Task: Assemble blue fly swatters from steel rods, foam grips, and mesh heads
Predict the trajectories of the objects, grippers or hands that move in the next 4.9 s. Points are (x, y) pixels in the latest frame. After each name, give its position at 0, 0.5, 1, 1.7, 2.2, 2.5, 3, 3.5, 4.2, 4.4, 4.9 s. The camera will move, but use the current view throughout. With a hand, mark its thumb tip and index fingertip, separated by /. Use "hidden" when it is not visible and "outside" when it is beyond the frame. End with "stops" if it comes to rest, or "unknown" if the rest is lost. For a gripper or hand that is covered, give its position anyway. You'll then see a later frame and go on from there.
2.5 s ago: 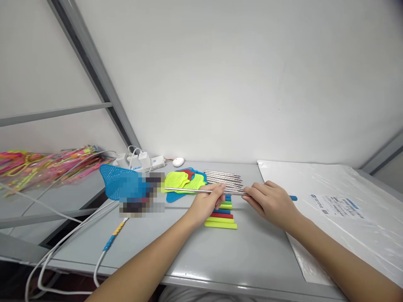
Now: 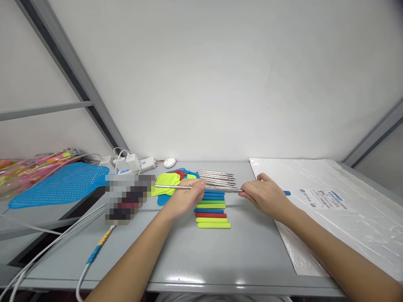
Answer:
blue telescopic fly swatter: (171, 187) (167, 196) (164, 193) (163, 181) (157, 190) (159, 183) (159, 182) (161, 182) (167, 186) (174, 178) (203, 186)
left hand: (206, 180)/(194, 193) (226, 189)/(220, 208) (224, 185)/(214, 201) (210, 178)/(202, 195) (221, 184)/(211, 202) (207, 176)/(195, 193) (209, 176)/(203, 195) (206, 174)/(198, 194) (211, 177)/(201, 196) (192, 170)/(185, 190) (204, 175)/(196, 192)
right hand: (241, 192)/(250, 197) (228, 199)/(232, 200) (231, 194)/(239, 201) (237, 192)/(242, 195) (231, 197)/(243, 198) (246, 188)/(259, 190) (236, 193)/(249, 196) (246, 186)/(259, 190) (245, 189)/(257, 192) (256, 183)/(266, 187) (246, 189)/(259, 193)

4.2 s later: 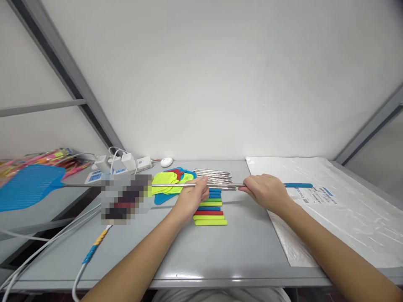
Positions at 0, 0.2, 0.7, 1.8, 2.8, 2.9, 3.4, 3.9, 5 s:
blue telescopic fly swatter: (164, 185) (171, 177) (199, 185) (237, 175) (239, 176) (237, 177) (241, 182) (234, 190) (236, 175)
left hand: (207, 176)/(198, 194) (189, 169)/(182, 189) (200, 173)/(193, 190) (166, 163)/(167, 180) (151, 170)/(164, 174) (146, 172)/(160, 175) (148, 173)/(162, 176) (177, 174)/(194, 180) (161, 165)/(169, 165)
right hand: (241, 186)/(252, 190) (251, 181)/(261, 184) (242, 187)/(254, 190) (258, 177)/(268, 181) (260, 174)/(265, 177) (258, 176)/(263, 178) (251, 184)/(255, 185) (235, 193)/(242, 195) (256, 180)/(254, 179)

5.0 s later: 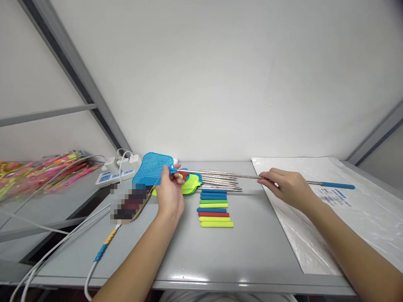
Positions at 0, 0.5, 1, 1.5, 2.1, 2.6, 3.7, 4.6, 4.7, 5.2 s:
blue telescopic fly swatter: (242, 176) (251, 188) (242, 188) (215, 175) (221, 177) (212, 185) (205, 185) (217, 191) (222, 191) (256, 181)
left hand: (167, 165)/(175, 165) (194, 174)/(204, 177) (192, 171)/(203, 174) (153, 165)/(165, 166) (165, 172)/(178, 192) (182, 175)/(200, 182) (193, 171)/(209, 176) (211, 176)/(223, 184) (220, 181)/(230, 189) (221, 185)/(225, 191)
right hand: (263, 181)/(261, 180) (253, 189)/(254, 191) (247, 191)/(246, 191) (257, 181)/(262, 184) (261, 181)/(270, 185) (240, 193)/(248, 201) (234, 207)/(231, 223) (229, 219)/(232, 231) (231, 214)/(237, 226) (256, 186)/(255, 185)

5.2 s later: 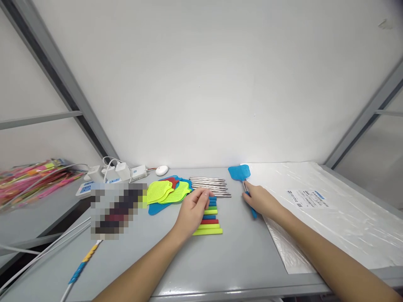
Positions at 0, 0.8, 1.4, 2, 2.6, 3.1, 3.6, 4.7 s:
steel rod: hidden hidden hidden hidden hidden hidden (196, 172) (221, 204)
left hand: (209, 192)/(214, 198) (221, 212)/(221, 221) (221, 213)/(218, 223) (214, 213)/(214, 215) (224, 241)/(216, 232) (219, 237)/(210, 229) (199, 196)/(199, 203) (207, 204)/(208, 206)
right hand: (244, 192)/(244, 190) (242, 194)/(241, 185) (243, 186)/(243, 181) (230, 181)/(229, 182) (194, 175)/(197, 180) (196, 177)/(197, 179) (195, 174)/(196, 171) (224, 204)/(219, 205)

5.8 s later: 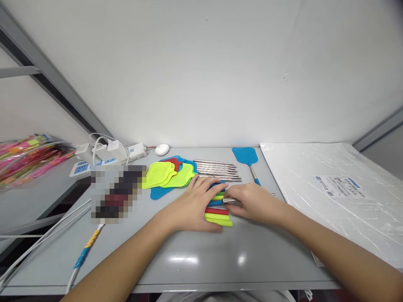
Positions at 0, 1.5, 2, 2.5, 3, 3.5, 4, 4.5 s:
steel rod: (229, 200) (242, 187) (241, 206) (236, 202) (275, 188) (257, 174) (262, 184) (227, 188)
blue foam grip: (215, 203) (220, 191) (221, 197) (216, 196) (211, 193) stops
left hand: (222, 233)/(229, 187) (221, 203)/(225, 188) (222, 205)/(226, 200) (218, 200)/(219, 200) (213, 199)/(215, 195) (217, 199)/(215, 197) stops
right hand: (228, 206)/(226, 203) (239, 190)/(239, 189) (230, 201)/(227, 196) (230, 199)/(227, 197) (282, 173)/(257, 180) (264, 156)/(256, 171) (249, 178)/(253, 187) (231, 191)/(228, 189)

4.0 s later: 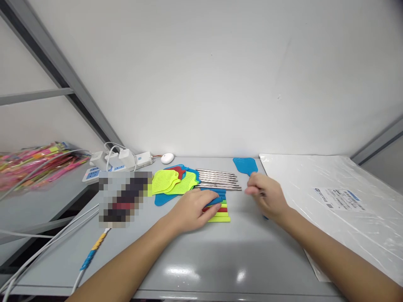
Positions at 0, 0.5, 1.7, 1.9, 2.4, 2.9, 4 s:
steel rod: (259, 192) (228, 196) (234, 200) (231, 192) (224, 203) (224, 208) (228, 197)
left hand: (218, 206)/(218, 203) (219, 207)/(217, 205) (216, 207)/(216, 207) (212, 202)/(211, 201) (206, 192)/(214, 194) (200, 195)/(217, 197) (212, 191)/(210, 199)
right hand: (247, 186)/(251, 195) (231, 198)/(229, 197) (227, 205)/(237, 191) (233, 196)/(245, 194) (225, 205)/(233, 208) (223, 209)/(232, 212) (229, 200)/(235, 203)

